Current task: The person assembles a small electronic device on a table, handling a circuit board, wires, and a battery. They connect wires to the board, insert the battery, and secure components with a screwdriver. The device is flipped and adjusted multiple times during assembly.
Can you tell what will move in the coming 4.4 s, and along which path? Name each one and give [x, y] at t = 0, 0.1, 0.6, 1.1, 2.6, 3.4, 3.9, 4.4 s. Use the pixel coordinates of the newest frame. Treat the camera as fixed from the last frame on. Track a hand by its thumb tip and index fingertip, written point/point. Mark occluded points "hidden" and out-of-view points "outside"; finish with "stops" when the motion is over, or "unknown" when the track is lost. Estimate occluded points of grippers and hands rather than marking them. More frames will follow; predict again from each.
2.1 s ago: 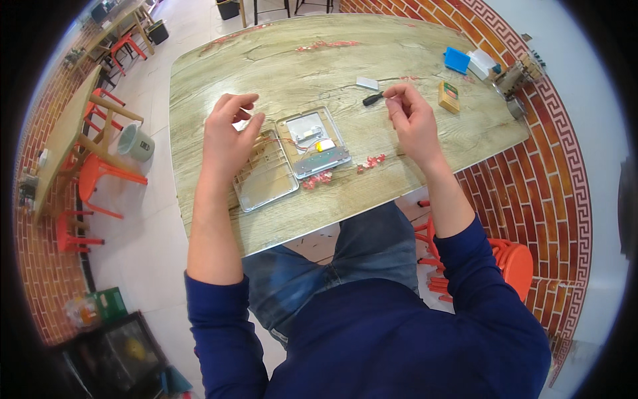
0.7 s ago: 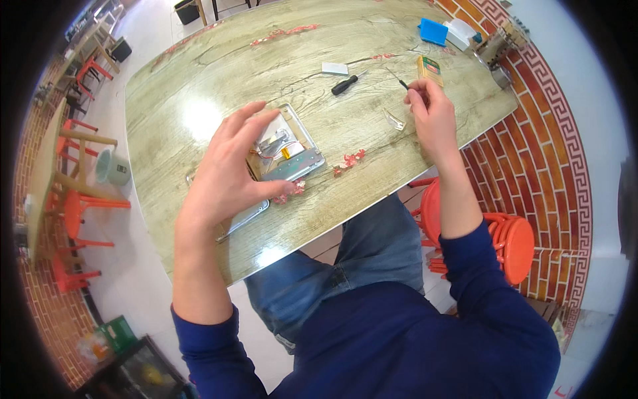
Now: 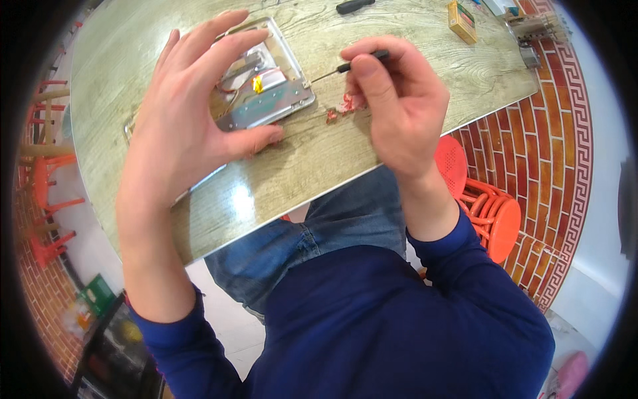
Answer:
slim black precision screwdriver: [349, 66] [338, 70] [324, 77] [303, 58] [311, 61] [304, 79] [300, 75] [299, 83]
left hand: [264, 127]/[258, 36] [263, 130]/[252, 31] [251, 132]/[232, 36] [248, 126]/[232, 38] [247, 103]/[225, 37] stops
right hand: [352, 59]/[341, 53] [339, 67]/[332, 58] [312, 78]/[317, 68] [289, 66]/[295, 62] [297, 58]/[321, 55] [299, 71]/[319, 61] [295, 66]/[313, 50] [297, 75]/[299, 59]

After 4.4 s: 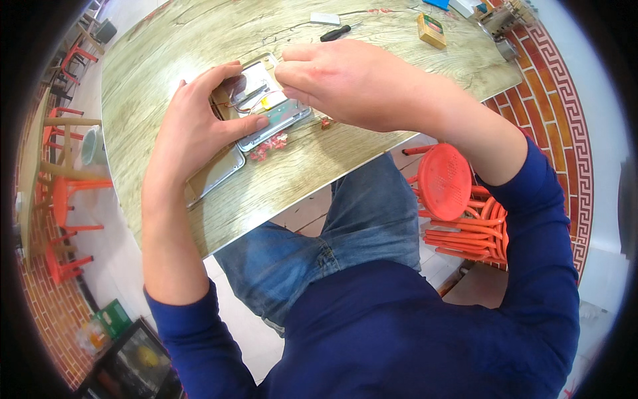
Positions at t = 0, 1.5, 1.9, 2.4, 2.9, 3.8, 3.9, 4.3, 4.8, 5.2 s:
slim black precision screwdriver: [297, 99] [295, 97] [296, 98] [298, 94] [293, 95] [334, 67] [335, 63] [326, 62] [293, 88] [290, 89]
right hand: [295, 93]/[294, 81] [295, 85]/[281, 78] [298, 90]/[287, 80] [307, 89]/[296, 82] [302, 101]/[300, 91] [331, 80]/[332, 75] [329, 80]/[330, 75] [322, 69]/[309, 51] [289, 88]/[287, 82] [284, 89]/[285, 83]

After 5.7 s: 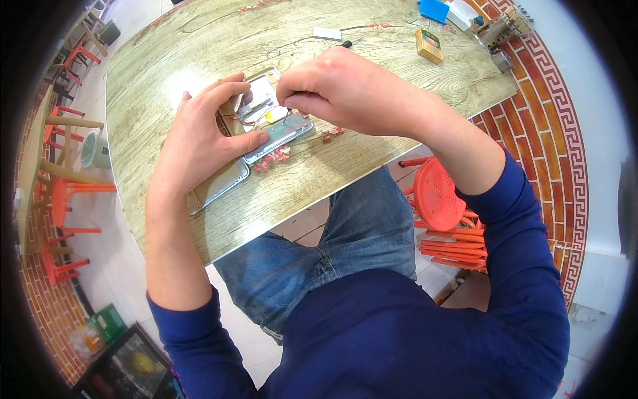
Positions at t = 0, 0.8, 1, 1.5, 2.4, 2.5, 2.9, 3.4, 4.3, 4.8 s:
slim black precision screwdriver: [291, 106] hidden hidden hidden hidden hidden hidden hidden [292, 97] [299, 121]
left hand: [260, 136]/[244, 88] [260, 135]/[243, 88] [260, 138]/[244, 89] [260, 136]/[244, 80] [270, 142]/[253, 97] [271, 141]/[255, 96] [268, 140]/[255, 95] [262, 139]/[249, 93] stops
right hand: [287, 103]/[290, 101] [280, 113]/[286, 102] [275, 105]/[273, 89] [275, 118]/[262, 109] [280, 120]/[270, 108] [278, 122]/[267, 111] [284, 111]/[277, 100] [291, 109]/[268, 93] [296, 105]/[285, 98] [293, 126]/[291, 118]

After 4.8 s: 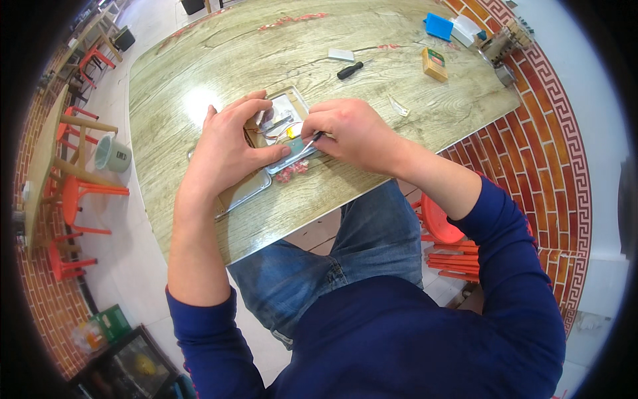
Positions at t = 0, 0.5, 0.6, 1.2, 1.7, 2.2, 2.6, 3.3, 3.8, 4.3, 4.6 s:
slim black precision screwdriver: [316, 137] [357, 91] [356, 91] [310, 115] [298, 124] [288, 125] [288, 128] [290, 134] [292, 132] [294, 137] [296, 132]
right hand: [310, 141]/[309, 134] [341, 97]/[343, 95] [339, 95]/[340, 93] [302, 124]/[301, 125] [291, 128]/[292, 129] [282, 135]/[288, 132] [270, 133]/[279, 132] [268, 126]/[264, 122] [272, 119]/[274, 120] [288, 130]/[301, 118] [300, 130]/[302, 120]

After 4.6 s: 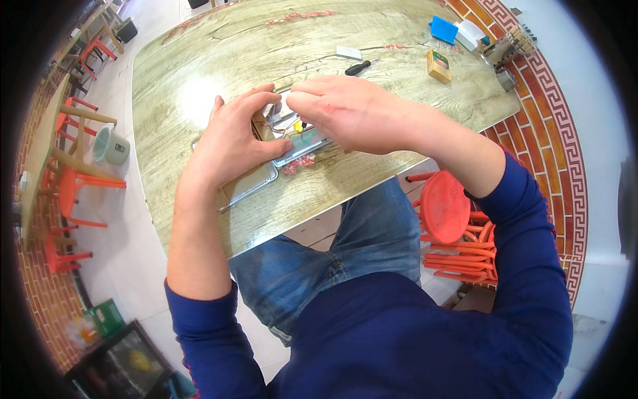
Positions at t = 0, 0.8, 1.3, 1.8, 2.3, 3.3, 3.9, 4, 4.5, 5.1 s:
slim black precision screwdriver: [304, 126] hidden hidden hidden [312, 124] [334, 98] [353, 79] [338, 101] [301, 120] [299, 126]
right hand: [307, 124]/[309, 114] [302, 128]/[307, 117] [308, 125]/[302, 114] [322, 126]/[313, 116] [331, 128]/[317, 119] [329, 107]/[331, 99] [352, 89]/[334, 83] [342, 107]/[324, 102] [299, 123]/[301, 116] [297, 126]/[299, 119]

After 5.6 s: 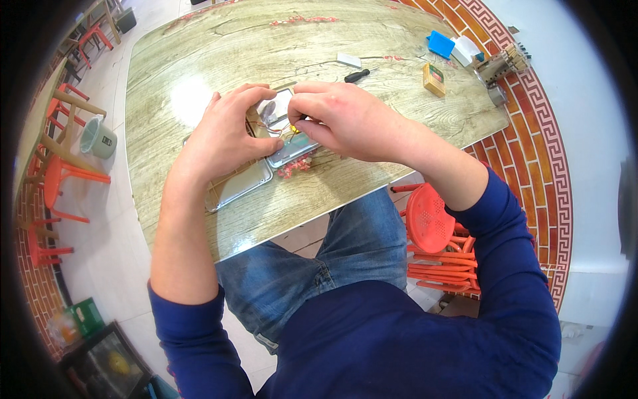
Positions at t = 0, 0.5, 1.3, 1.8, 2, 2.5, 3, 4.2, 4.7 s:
slim black precision screwdriver: [298, 129] [292, 135] hidden hidden hidden hidden hidden [360, 94] [357, 100]
right hand: [295, 126]/[297, 121] [302, 135]/[301, 128] [289, 136]/[278, 119] [287, 133]/[275, 116] [285, 134]/[276, 119] [293, 132]/[282, 119] [314, 130]/[300, 122] [344, 104]/[348, 103] [356, 110]/[346, 110]

